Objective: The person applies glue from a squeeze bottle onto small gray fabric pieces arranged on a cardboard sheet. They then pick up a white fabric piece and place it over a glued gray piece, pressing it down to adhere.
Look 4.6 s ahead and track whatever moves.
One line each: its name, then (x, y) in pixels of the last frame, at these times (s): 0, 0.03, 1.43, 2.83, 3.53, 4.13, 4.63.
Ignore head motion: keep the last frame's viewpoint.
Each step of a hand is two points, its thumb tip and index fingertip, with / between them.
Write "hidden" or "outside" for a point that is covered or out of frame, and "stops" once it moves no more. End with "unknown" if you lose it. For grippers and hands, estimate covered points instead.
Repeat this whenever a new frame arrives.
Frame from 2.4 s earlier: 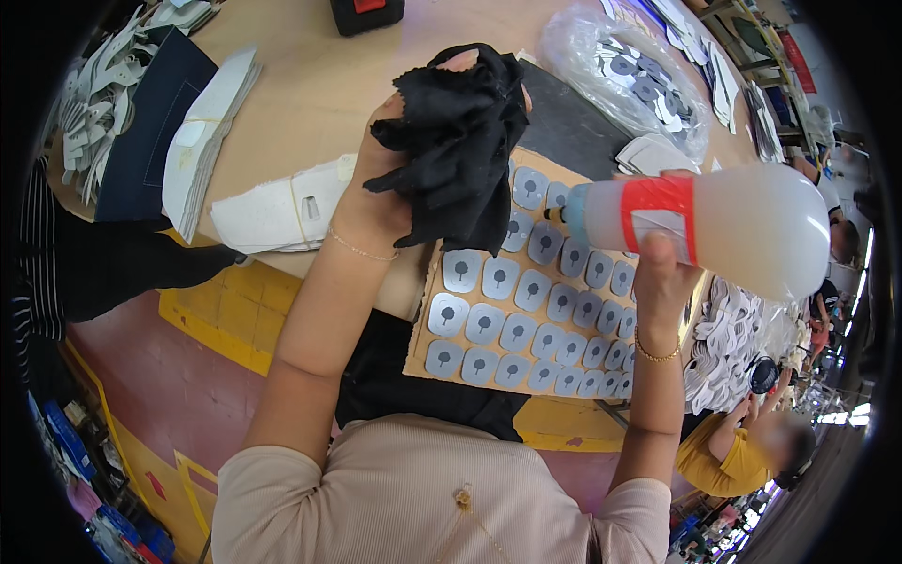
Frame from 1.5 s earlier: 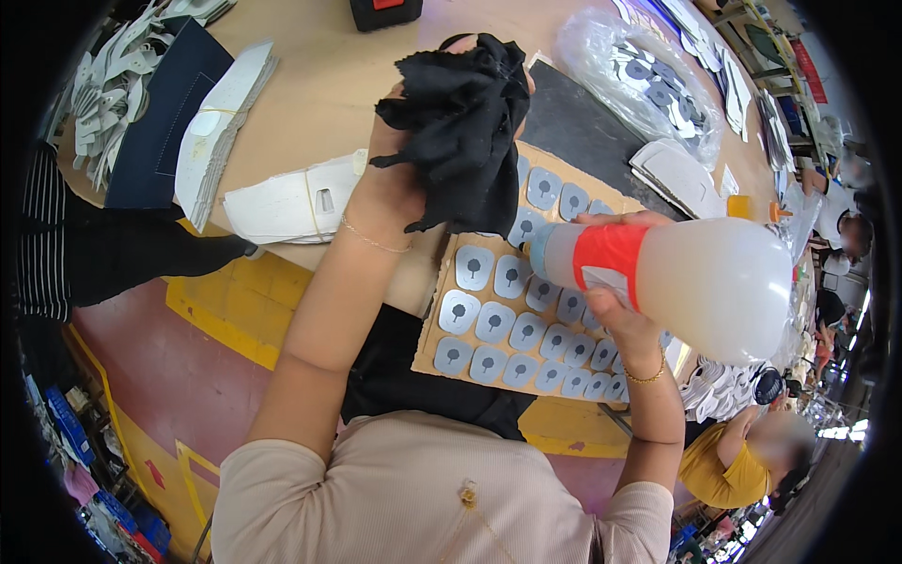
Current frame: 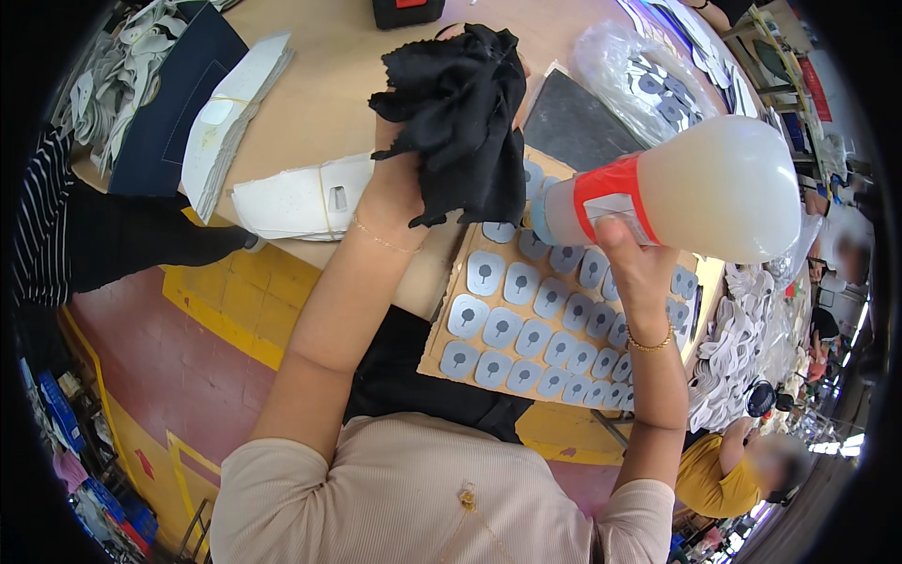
glue squeeze bottle with red tape: (660, 195) (656, 195) (664, 143) (756, 177) (693, 130) (693, 137) (648, 113)
black cloth rag: (457, 121) (457, 122) (423, 104) (412, 98) (522, 148) (403, 106) (397, 109)
left hand: (426, 47)/(501, 60) (427, 45)/(505, 59) (382, 35)/(465, 28) (381, 32)/(465, 23) (559, 153)/(552, 101) (372, 48)/(433, 34) (375, 40)/(438, 40)
right hand: (590, 218)/(616, 172) (583, 219)/(610, 174) (571, 171)/(595, 132) (803, 190)/(741, 117) (739, 140)/(679, 99) (621, 143)/(641, 120) (557, 144)/(580, 113)

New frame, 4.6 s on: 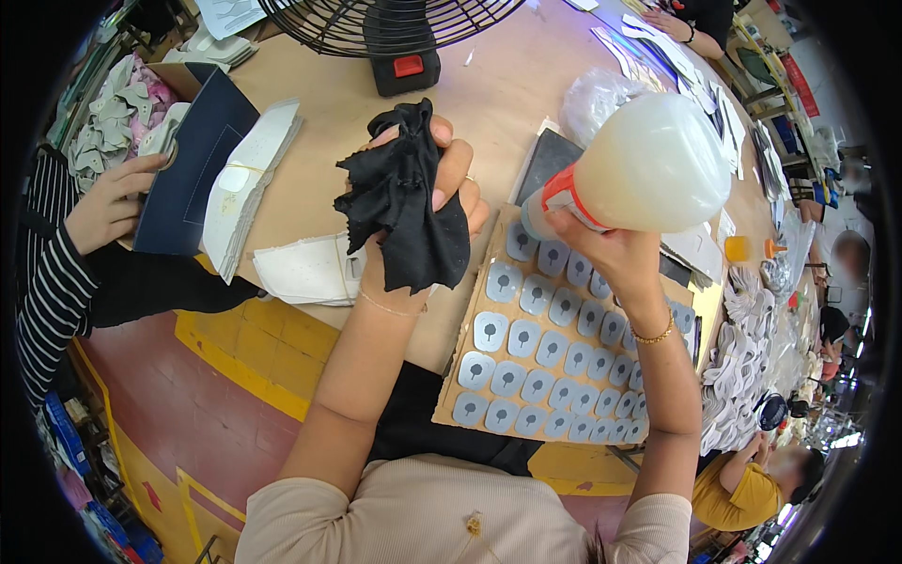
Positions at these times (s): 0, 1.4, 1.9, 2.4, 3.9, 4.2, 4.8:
glue squeeze bottle with red tape: (631, 176) (633, 165) (667, 179) (613, 174) (652, 202) (674, 212) (723, 215)
black cloth rag: (406, 197) (404, 191) (402, 193) (400, 192) (400, 193) (413, 191) (478, 243)
left hand: (382, 128)/(438, 133) (368, 133)/(432, 128) (362, 136)/(427, 129) (359, 134)/(426, 127) (375, 126)/(435, 125) (389, 131)/(449, 127) (470, 218)/(490, 201)
right hand: (549, 216)/(570, 183) (554, 200)/(578, 170) (581, 189)/(605, 162) (526, 227)/(545, 188) (583, 227)/(605, 194) (625, 231)/(638, 188) (759, 228)/(713, 160)

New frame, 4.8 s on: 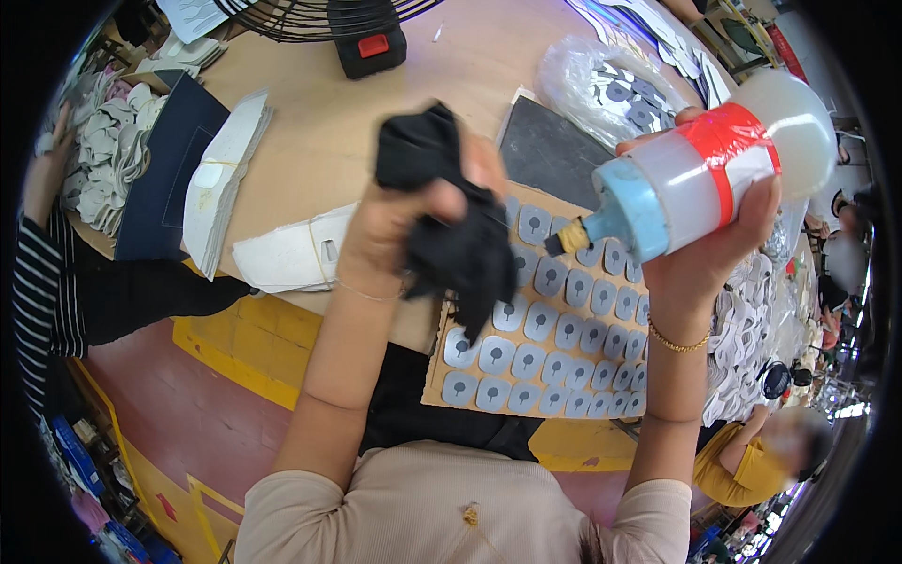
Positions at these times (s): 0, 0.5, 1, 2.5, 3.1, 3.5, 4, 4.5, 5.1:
glue squeeze bottle with red tape: (712, 172) (631, 161) (718, 180) (663, 395) (722, 385) (689, 380) (621, 367) (668, 372) (679, 357)
black cloth rag: (444, 211) (353, 197) (359, 200) (393, 213) (538, 289) (400, 239) (416, 239) (441, 235) (437, 213)
left hand: (431, 185)/(455, 167) (313, 136)/(370, 181) (318, 126)/(382, 172) (361, 115)/(444, 116) (563, 295)/(582, 250) (396, 225)/(439, 190) (401, 176)/(446, 146) (437, 174)/(472, 143) (410, 160)/(443, 142)
right hand: (752, 183)/(697, 116) (551, 199)/(571, 165) (739, 198)/(711, 138) (641, 466)/(667, 338) (724, 478)/(745, 334) (690, 444)/(704, 330) (566, 399)/(624, 316) (647, 410)/(712, 314) (666, 400)/(695, 304)

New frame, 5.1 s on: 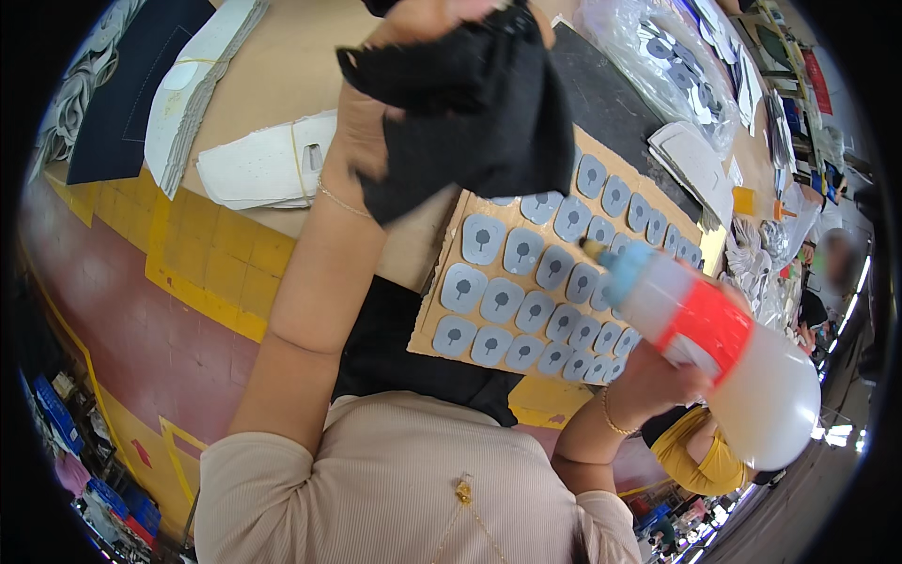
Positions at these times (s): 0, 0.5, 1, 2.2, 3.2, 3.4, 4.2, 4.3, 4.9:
glue squeeze bottle with red tape: (712, 338) (667, 317) (651, 325) (651, 310) (615, 293) (690, 318) (658, 328) (665, 316) (691, 323)
black cloth rag: (472, 110) (488, 98) (483, 95) (411, 57) (423, 46) (424, 49) (435, 50) (433, 52) (502, 93)
left hand: (449, 35)/(496, 24) outside/(516, 10) outside/(524, 18) outside outside outside outside outside (545, 34)/(575, 43)
right hand: (702, 385)/(727, 283) (610, 344)/(676, 252) (577, 359)/(645, 262) (595, 336)/(654, 238) (577, 343)/(628, 228) (694, 384)/(691, 257) (632, 377)/(651, 263) (650, 358)/(664, 260) (721, 385)/(686, 267)

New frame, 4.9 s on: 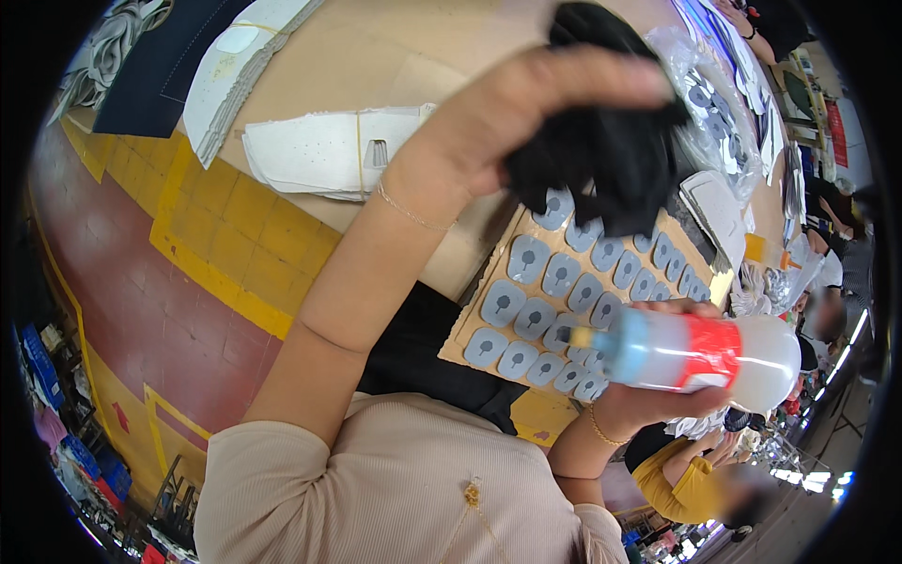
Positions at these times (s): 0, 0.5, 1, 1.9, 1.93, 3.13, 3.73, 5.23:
glue squeeze bottle with red tape: (702, 355) (727, 371) (667, 337) (727, 428) (726, 428) (699, 467) (723, 479) (735, 438)
black cloth rag: (603, 141) (534, 141) (505, 121) (696, 93) (701, 95) (743, 227) stops
left hand: (643, 93)/(654, 100) (560, 76)/(609, 80) (503, 6)/(575, 36) (732, 107)/(734, 78) (724, 114)/(736, 81) (729, 233)/(748, 211) (715, 332)/(743, 294) (396, 264)/(401, 267)
right hand: (723, 413)/(703, 305) (734, 424)/(737, 322) (600, 339)/(664, 278) (732, 461)/(730, 406) (729, 461)/(728, 402) (697, 488)/(704, 443) (709, 494)/(737, 445) (730, 447)/(741, 401)

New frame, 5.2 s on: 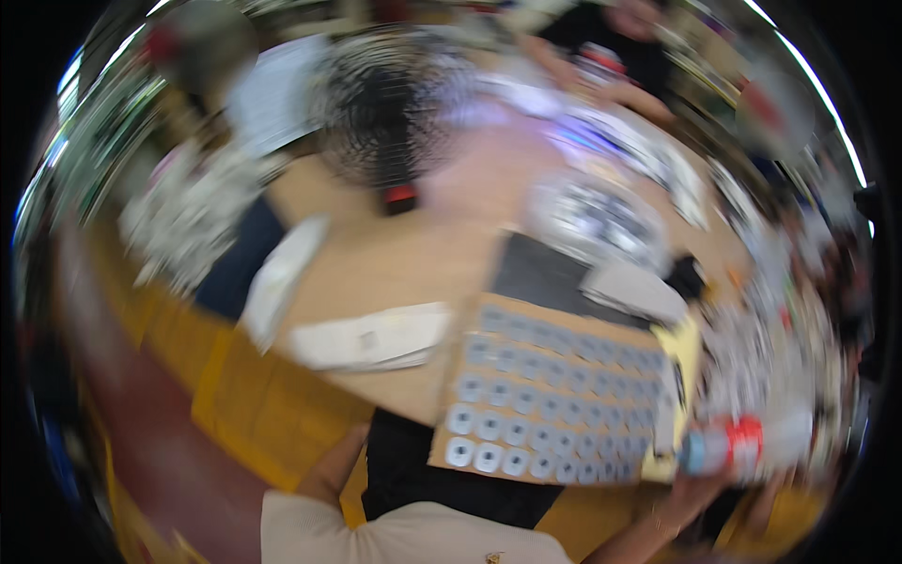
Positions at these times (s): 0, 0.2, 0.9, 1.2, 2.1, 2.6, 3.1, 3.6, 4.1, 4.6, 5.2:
glue squeeze bottle with red tape: (744, 443) (743, 430) (636, 425) (628, 400) (630, 383) (644, 382) (603, 385) (620, 389) (618, 378) (616, 395) (660, 409)
left hand: (415, 432)/(421, 435) (404, 435)/(412, 435) (394, 420)/(401, 417) (370, 404)/(374, 397) (366, 393)/(369, 387) (367, 394)/(369, 389) (370, 393)/(371, 387) (369, 396)/(370, 391) (375, 401)/(372, 396) (392, 451)/(379, 443) (423, 431)/(409, 437)
right hand: (738, 453)/(736, 411) (737, 445)/(735, 406) (573, 455)/(637, 377) (560, 414)/(616, 363) (567, 391)/(603, 360) (576, 387)/(625, 349) (532, 405)/(562, 378) (562, 404)/(603, 362) (567, 402)/(602, 359) (554, 417)/(596, 370) (629, 419)/(650, 374)

